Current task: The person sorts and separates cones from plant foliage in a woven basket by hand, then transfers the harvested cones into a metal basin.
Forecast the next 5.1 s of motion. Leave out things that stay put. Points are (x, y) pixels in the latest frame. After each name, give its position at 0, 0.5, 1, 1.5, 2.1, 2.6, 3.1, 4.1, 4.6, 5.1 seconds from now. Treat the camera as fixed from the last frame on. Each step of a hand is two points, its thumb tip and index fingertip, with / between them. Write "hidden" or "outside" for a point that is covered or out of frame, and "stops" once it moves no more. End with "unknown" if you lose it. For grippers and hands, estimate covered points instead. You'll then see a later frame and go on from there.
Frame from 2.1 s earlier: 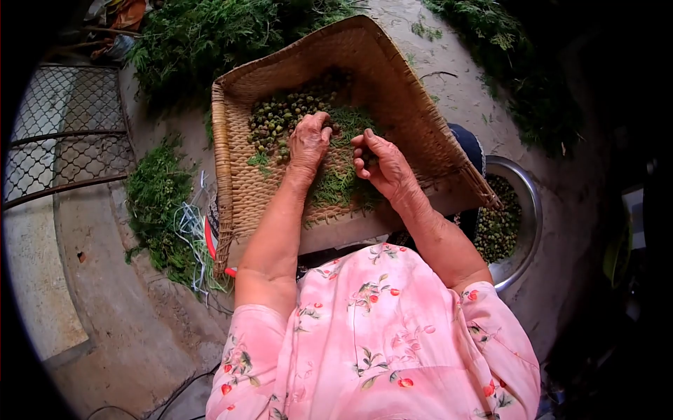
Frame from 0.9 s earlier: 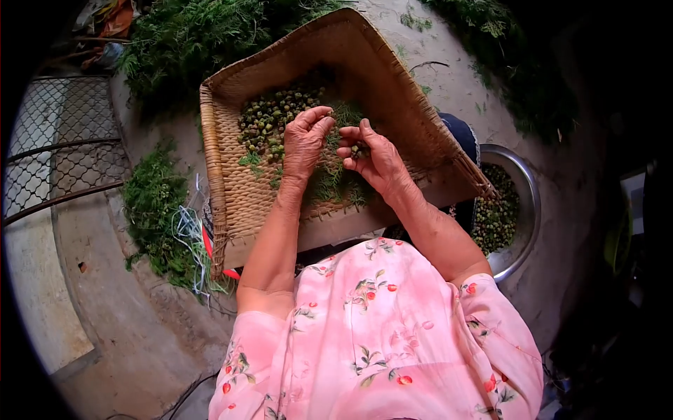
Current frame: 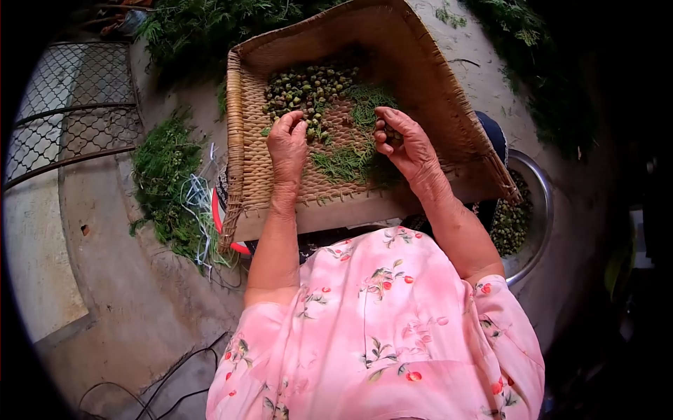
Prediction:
handful of green cones: (391, 133) (390, 133) (390, 135) (385, 136) (383, 136) (382, 139) (375, 140) (379, 137) stops
left hand: (303, 122)/(301, 112) (346, 120)/(347, 113) (333, 110)/(332, 99) (325, 125)/(326, 118) (367, 133)/(366, 126) (307, 135)/(306, 123) (352, 131)/(352, 115) (351, 124)/(354, 109) (347, 145)/(351, 131) (329, 147)/(331, 137)
right hand: (391, 109)/(379, 111) (391, 110)/(378, 113) (397, 105)/(377, 115) (388, 109)/(371, 117) (386, 110)/(367, 119) (384, 112)/(367, 120) (382, 111)/(362, 123) (389, 109)/(370, 119) stops

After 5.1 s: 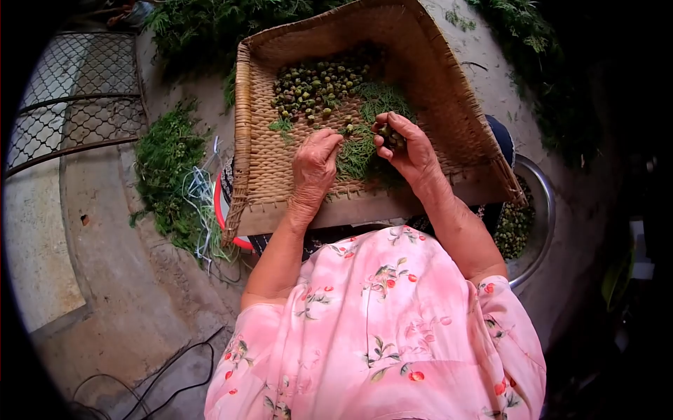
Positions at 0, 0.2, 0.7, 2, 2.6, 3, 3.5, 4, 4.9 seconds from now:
left hand: (338, 143)/(340, 134) (303, 124)/(303, 118) (310, 111)/(307, 108) (301, 111)/(308, 116) (317, 107)/(315, 105) (303, 101)/(305, 103) (303, 101)/(309, 106) (336, 116)/(329, 112) (340, 106)/(340, 111)

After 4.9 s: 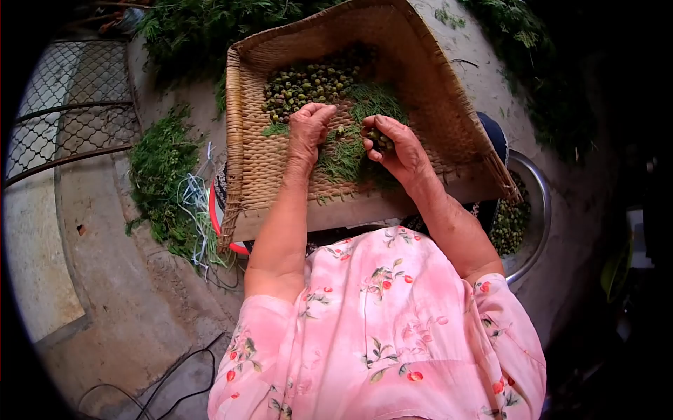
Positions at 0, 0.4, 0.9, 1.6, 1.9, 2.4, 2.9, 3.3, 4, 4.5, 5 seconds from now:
handful of green cones: (380, 139) (379, 139) (377, 135) (375, 151) (384, 164) (526, 238) hidden hidden hidden hidden hidden
left hand: (331, 108)/(331, 113) (341, 127)/(337, 124) (314, 107)/(324, 105) (329, 124)/(358, 116) (317, 126)/(338, 118) (250, 143)/(220, 126) (244, 157)/(216, 130) (246, 158)/(213, 130) (251, 154)/(214, 133) (280, 124)/(270, 110) (301, 137)/(291, 123)
right hand: (381, 115)/(368, 121) (380, 115)/(367, 122) (388, 105)/(368, 117) (382, 114)/(370, 129) (388, 135)/(375, 140) (541, 224)/(533, 218) (556, 234)/(545, 222) (568, 226)/(554, 217) (361, 114)/(382, 86) (296, 129)/(292, 98) (377, 124)/(379, 112)

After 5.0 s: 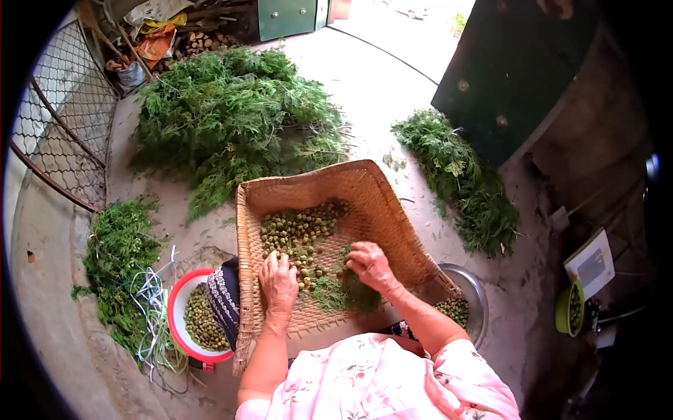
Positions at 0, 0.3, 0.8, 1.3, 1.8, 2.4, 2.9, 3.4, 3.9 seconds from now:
left hand: (292, 269)/(285, 257) (300, 275)/(300, 266) (284, 269)/(285, 260) (315, 287)/(317, 279) (291, 278)/(291, 271) (277, 274)/(277, 266) (276, 273)/(273, 265) (275, 269)/(272, 263) (371, 260)/(375, 252)
right hand: (350, 264)/(351, 255) (348, 242)/(352, 225) (312, 293)/(305, 275) (350, 284)/(349, 272) (347, 298)/(339, 287) (317, 213)/(318, 205) (285, 270)/(278, 252) (334, 281)/(333, 263) (469, 308)/(467, 306)

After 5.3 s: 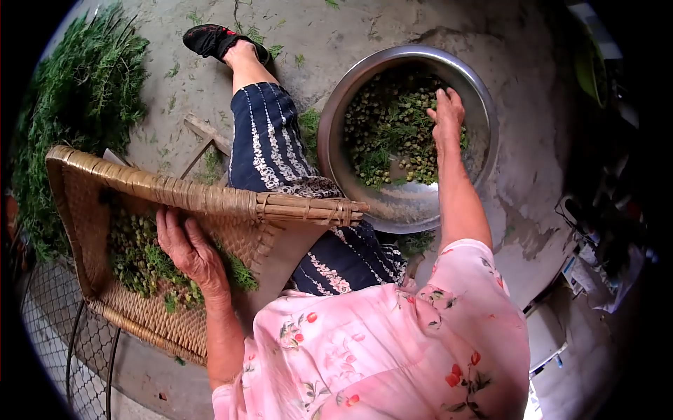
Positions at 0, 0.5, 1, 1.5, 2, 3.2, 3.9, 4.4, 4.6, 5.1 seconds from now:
woven basket: (179, 247) (177, 250) (178, 251) (175, 251) (172, 250) (173, 227) stops
metal basin: (407, 139) (407, 139) (407, 139) (407, 139) (407, 139) (414, 146) (409, 139) (402, 137) (395, 141) (384, 151)
right hand: (440, 88)/(446, 87) (397, 102)/(415, 98) (349, 188)/(352, 168) (398, 137)/(410, 120) (435, 111)/(447, 109) (386, 228)/(387, 209) (421, 222)/(429, 218) (412, 221)/(422, 215) (407, 222)/(416, 220) (389, 208)/(389, 210)

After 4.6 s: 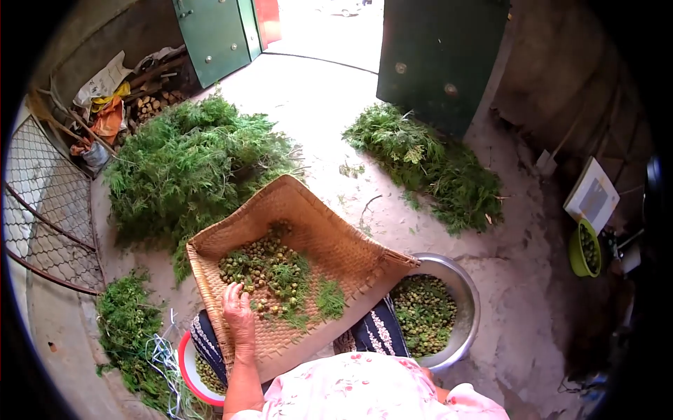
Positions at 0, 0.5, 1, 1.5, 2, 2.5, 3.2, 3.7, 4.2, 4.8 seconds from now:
metal basin: (422, 313) (416, 305) (382, 306) stops
left hand: (245, 295)/(240, 287) (238, 300)/(234, 293) (240, 303)/(236, 296) (255, 309)/(254, 304) (247, 313)/(249, 307) (250, 313)/(252, 307) (239, 310)/(255, 307) (241, 309)/(255, 308) (242, 310)/(255, 308) (236, 310)/(253, 308)
right hand: (416, 372)/(422, 374) (409, 344)/(409, 348) (374, 322)/(372, 326) (285, 288)/(278, 279) (294, 269)/(291, 267) (291, 280)/(290, 277) (263, 299)/(259, 292) (265, 298)/(262, 292) (274, 279)/(267, 273) (268, 284)/(268, 280)

